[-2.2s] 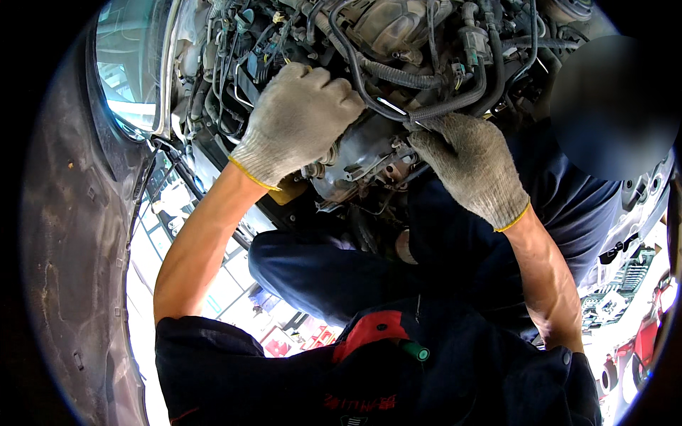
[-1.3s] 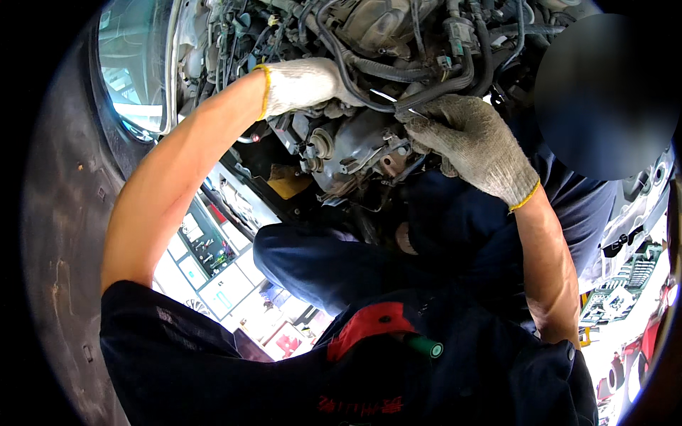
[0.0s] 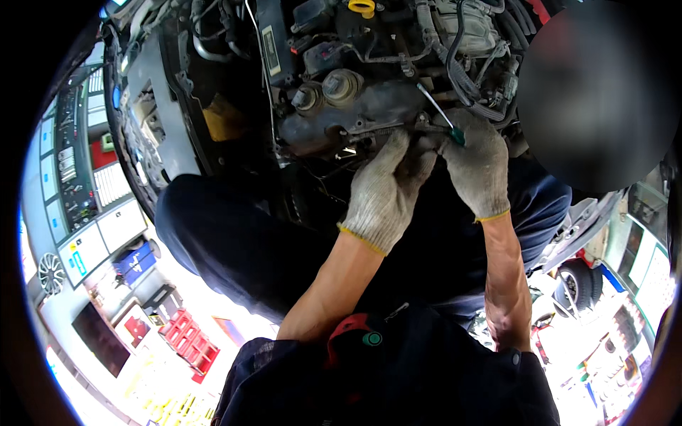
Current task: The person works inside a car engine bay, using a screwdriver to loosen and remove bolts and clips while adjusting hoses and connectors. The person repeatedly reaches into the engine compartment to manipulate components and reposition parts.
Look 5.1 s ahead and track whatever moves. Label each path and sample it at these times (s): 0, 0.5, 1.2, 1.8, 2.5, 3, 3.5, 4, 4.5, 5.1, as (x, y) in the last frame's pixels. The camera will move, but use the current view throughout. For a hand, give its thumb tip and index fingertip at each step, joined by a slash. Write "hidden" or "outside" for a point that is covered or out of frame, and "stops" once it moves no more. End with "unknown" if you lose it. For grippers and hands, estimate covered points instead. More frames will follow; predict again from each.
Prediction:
green-handled screwdriver: (445, 119) (444, 108) (458, 127) (418, 136) (432, 135) (442, 124) (408, 166) (394, 159) (385, 155) (391, 138)
long black rubber hose: (384, 131) (394, 131) (372, 138) (360, 141) (369, 142) (376, 132) (356, 145) (355, 142) (353, 143) (354, 148)
left hand: (395, 130)/(404, 127) (412, 124)/(418, 128) (383, 144)/(393, 136) (347, 139)/(356, 134) (359, 135)/(364, 136) (371, 128)/(377, 125) (360, 143)/(365, 145) (348, 140)/(354, 136) (351, 141)/(358, 139) (361, 136)/(364, 144)
right hand: (435, 138)/(438, 121) (426, 128)/(433, 126) (444, 153)/(447, 143) (379, 126)/(382, 129) (401, 127)/(394, 129) (404, 118)/(400, 114) (409, 176)/(405, 172) (396, 158)/(398, 165) (384, 141)/(381, 159) (392, 149)/(396, 144)

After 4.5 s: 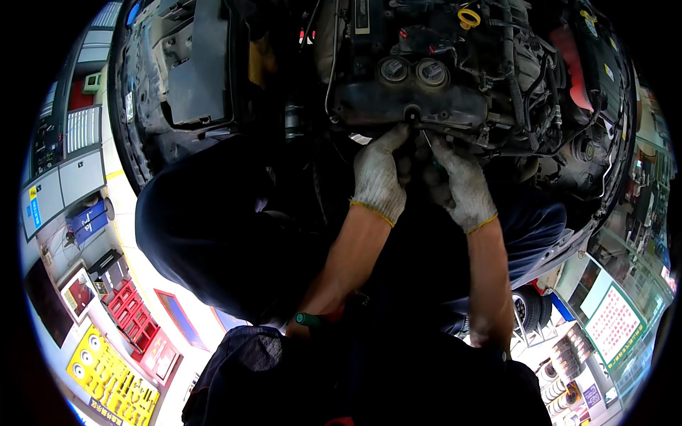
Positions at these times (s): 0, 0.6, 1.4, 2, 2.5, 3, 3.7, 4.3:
green-handled screwdriver: (433, 150) (431, 137) (485, 168) (518, 158) (556, 130) (561, 122) (509, 92) (529, 110)
long black rubber hose: (403, 130) (405, 134) (393, 160) (394, 153) (455, 116) (447, 71) (414, 139) (409, 153)
left hand: (399, 128)/(407, 127) (411, 126)/(411, 134) (410, 151)/(425, 158) (410, 188)/(405, 155) (438, 143)/(458, 108) (458, 174)/(457, 165) (474, 184)/(457, 162) (481, 200)/(466, 177)
right hand: (436, 137)/(427, 153) (432, 147)/(432, 144) (472, 173)/(472, 161) (508, 168)/(509, 145) (537, 135)/(546, 125) (537, 133)/(545, 119) (503, 107)/(511, 101) (518, 111)/(524, 105)

